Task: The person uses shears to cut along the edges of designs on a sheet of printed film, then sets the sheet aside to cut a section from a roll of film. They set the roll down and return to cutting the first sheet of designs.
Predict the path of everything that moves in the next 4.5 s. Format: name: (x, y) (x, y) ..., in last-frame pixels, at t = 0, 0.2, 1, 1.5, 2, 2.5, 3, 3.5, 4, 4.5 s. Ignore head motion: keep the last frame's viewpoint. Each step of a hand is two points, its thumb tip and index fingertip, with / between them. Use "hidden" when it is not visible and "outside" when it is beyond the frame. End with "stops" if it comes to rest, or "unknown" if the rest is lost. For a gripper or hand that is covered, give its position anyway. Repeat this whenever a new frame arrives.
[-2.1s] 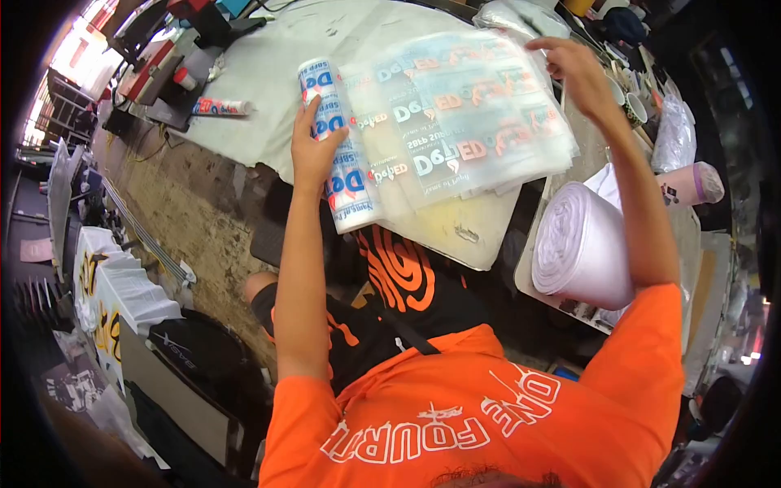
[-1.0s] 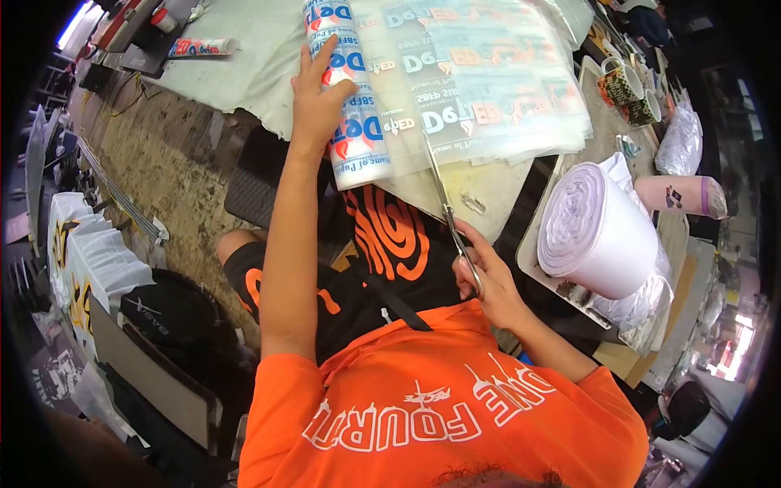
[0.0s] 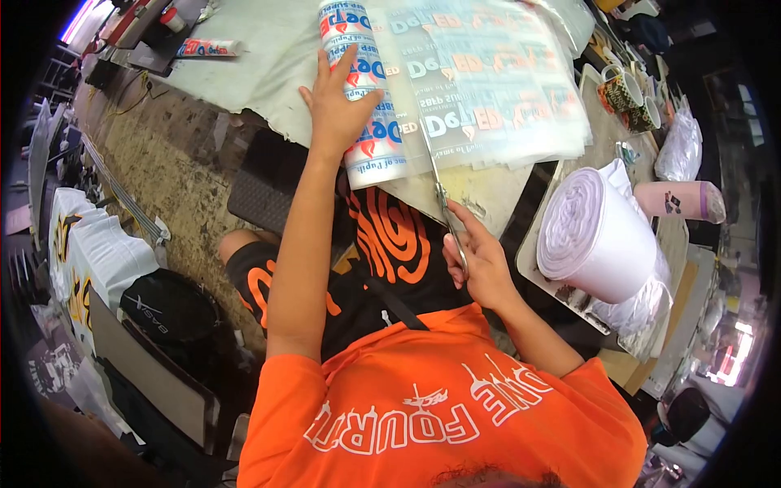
roll of printed film: (364, 93) (365, 94) (364, 90) (366, 88) (364, 89) (362, 89) (360, 88) (368, 83) (390, 77) (384, 81)
metal shears: (443, 201) (442, 197) (429, 155) (420, 121) (410, 91) (400, 62) (394, 38) (454, 6) (486, 2) (561, 30)
left hand: (382, 91)/(355, 45) (382, 92)/(354, 46) (382, 93)/(354, 47) (381, 92)/(353, 45) (379, 94)/(352, 46) (380, 94)/(352, 45) (378, 95)/(353, 46) (407, 97)/(418, 80) (478, 110)/(484, 79) (456, 89)/(448, 74)
right hand: (444, 235)/(445, 202) (443, 233)/(444, 201) (424, 181)/(428, 155) (415, 141)/(421, 124) (405, 108)/(412, 94) (395, 73)/(402, 65) (387, 44)/(393, 39) (441, 36)/(451, 14) (466, 31)/(490, 6) (580, 80)/(553, 36)

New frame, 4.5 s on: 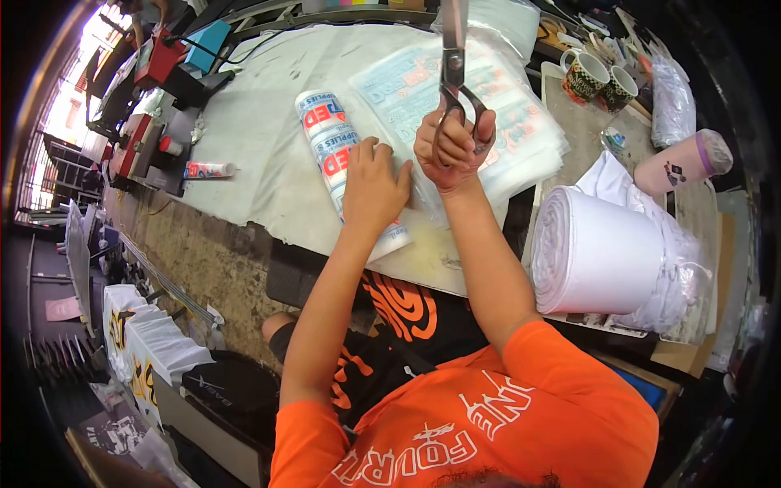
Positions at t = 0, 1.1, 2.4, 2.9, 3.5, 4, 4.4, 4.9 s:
roll of printed film: (348, 171) (297, 206) (294, 206) (298, 199) (340, 160) (340, 160) (340, 160) (287, 212)
metal shears: (454, 71) (352, 112) (336, 127) (341, 107) (359, 119) (363, 118) (358, 117) (333, 101)
cut sheet of printed film: (470, 116) (470, 116) (470, 116) (470, 116) (493, 111) (487, 108) (465, 116) (456, 131)
left hand: (404, 162)/(393, 149) (302, 208)/(284, 191) (306, 199)/(276, 195) (304, 187)/(273, 182) (515, 185)/(539, 133) (524, 169)/(532, 167) (438, 163)/(442, 154) (300, 221)/(257, 201)
right hand: (500, 109)/(444, 85) (369, 145)/(358, 131) (344, 165)/(337, 148) (348, 152)/(341, 134) (367, 154)/(356, 144) (372, 152)/(359, 141) (380, 148)/(367, 134) (355, 144)/(343, 127)

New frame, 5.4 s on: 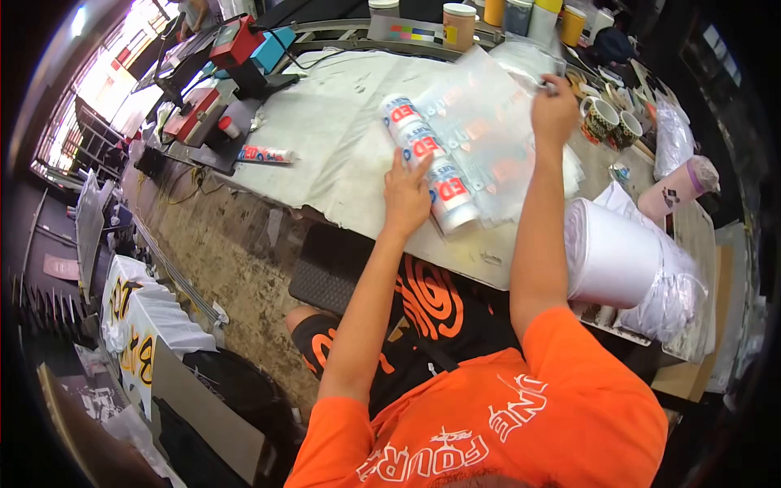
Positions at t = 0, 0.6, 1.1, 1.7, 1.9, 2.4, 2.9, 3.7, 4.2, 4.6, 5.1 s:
roll of printed film: (428, 162) (392, 176) (383, 185) (390, 182) (391, 184) (391, 185) (391, 183) (398, 179) stops
metal shears: (539, 83) (483, 270) (488, 275) (477, 263) (475, 263) (473, 258) (474, 256) (462, 232) (455, 218) (449, 204) (440, 188)
left hand: (421, 179)/(421, 151) (405, 185)/(375, 147) (394, 189)/(365, 155) (407, 193)/(376, 159) (404, 192)/(378, 159) (405, 193)/(378, 160) (403, 195)/(377, 160) (416, 192)/(386, 160) stops
right hand: (545, 86)/(543, 72) (493, 306)/(493, 272) (499, 309)/(493, 281) (486, 294)/(482, 265) (481, 293)/(481, 265) (479, 289)/(479, 264) (478, 285)/(479, 260) (465, 253)/(466, 235) (455, 238)/(458, 221) (449, 221)/(453, 210) (441, 202)/(445, 194)

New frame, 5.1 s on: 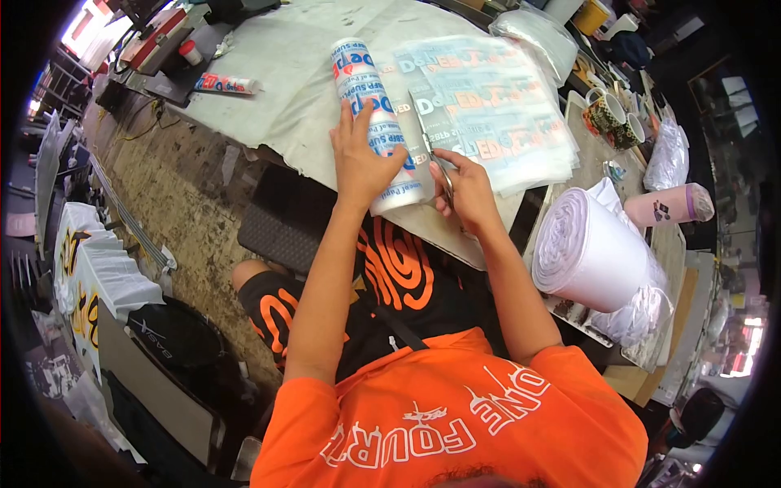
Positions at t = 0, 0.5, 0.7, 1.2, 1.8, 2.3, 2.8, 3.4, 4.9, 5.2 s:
roll of printed film: (377, 124) (375, 124) (375, 124) (375, 124) (374, 124) (375, 121) (404, 108) (352, 128) (413, 112) (301, 137)
metal shears: (428, 144) (423, 129) (419, 118) (412, 104) (406, 87) (424, 61) (466, 45) (477, 60) (509, 67) (505, 63)
left hand: (397, 144)/(367, 99) (397, 143)/(368, 98) (397, 144)/(368, 98) (395, 144)/(366, 98) (397, 145)/(368, 98) (399, 144)/(372, 96) (452, 135)/(449, 115) (368, 137)/(354, 123) (430, 122)/(440, 96) (300, 133)/(280, 116)
right hand: (428, 161)/(431, 152) (421, 145)/(426, 136) (417, 129)/(421, 124) (411, 114)/(413, 108) (405, 93)/(407, 90) (417, 83)/(422, 68) (456, 77)/(467, 54) (464, 79)/(471, 67) (498, 80)/(496, 70) (493, 77)/(492, 67)

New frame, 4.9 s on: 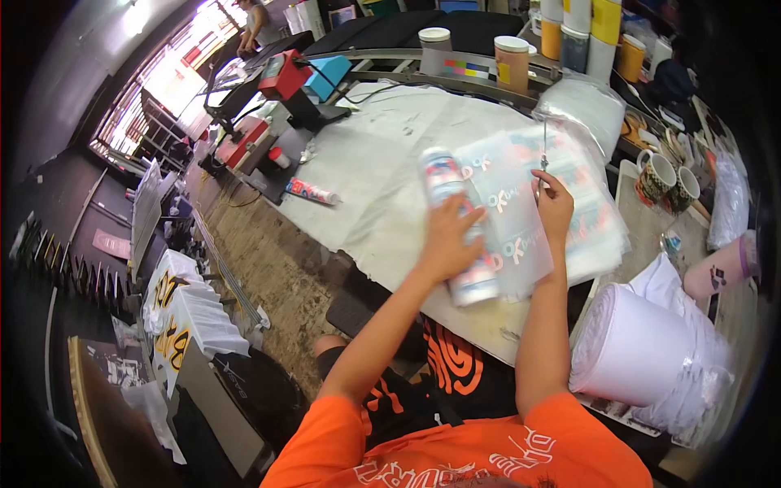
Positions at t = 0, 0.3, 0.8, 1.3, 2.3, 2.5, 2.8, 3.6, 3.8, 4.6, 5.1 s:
roll of printed film: (458, 226) (369, 248) (390, 238) (410, 233) stops
metal shears: (544, 162) (539, 160) (461, 161) (459, 186) (496, 354) (488, 333) (485, 329) (480, 318) (479, 316) (477, 306) (474, 297)
left hand: (473, 234)/(480, 207) (367, 246)/(352, 229) (412, 258)/(406, 246) (432, 251)/(428, 232) (416, 239)/(402, 214) (414, 239)/(397, 215) (415, 240)/(400, 216) stops
right hand: (536, 178)/(533, 168) (530, 177)/(528, 167) (464, 204)/(454, 190) (459, 215)/(453, 206) (492, 392)/(507, 355) (485, 363)/(496, 327) (483, 357)/(495, 322) (481, 349)/(488, 316) (480, 349)/(489, 315) (476, 331)/(485, 303) (470, 316)/(481, 291)

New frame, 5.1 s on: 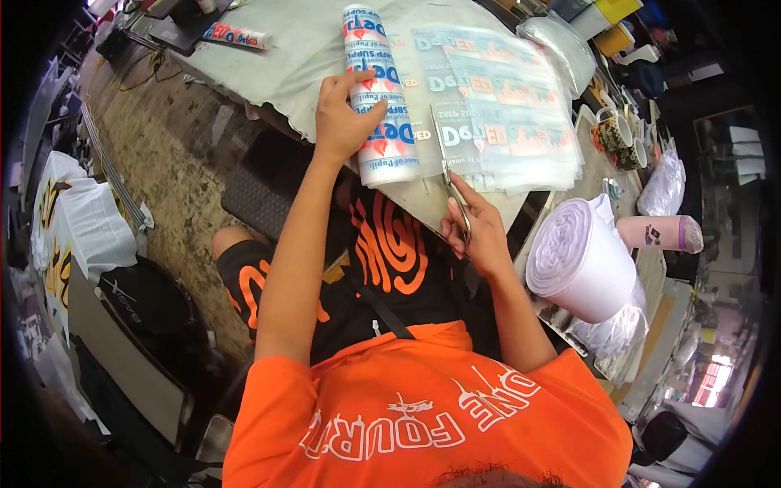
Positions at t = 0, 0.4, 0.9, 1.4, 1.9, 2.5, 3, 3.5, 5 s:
roll of printed film: (379, 95) (381, 95) (382, 96) (381, 95) (383, 94) (384, 94) (382, 91) (389, 93) (429, 96)
metal shears: (447, 177) (443, 153) (439, 135) (435, 112) (433, 92) (428, 82) (431, 63) (442, 33) (531, 54)
left hand: (380, 101)/(371, 70) (380, 101)/(371, 70) (383, 102)/(374, 73) (384, 103)/(374, 73) (380, 102)/(375, 71) (382, 103)/(376, 71) (378, 103)/(374, 71) (382, 104)/(379, 74) (473, 110)/(471, 62)
right hand: (447, 199)/(450, 173) (444, 175)/(446, 155) (438, 147)/(441, 134) (434, 125)/(439, 115) (431, 101)/(433, 97) (422, 87)/(425, 83) (426, 58)/(421, 66) (434, 45)/(435, 35) (512, 67)/(528, 57)

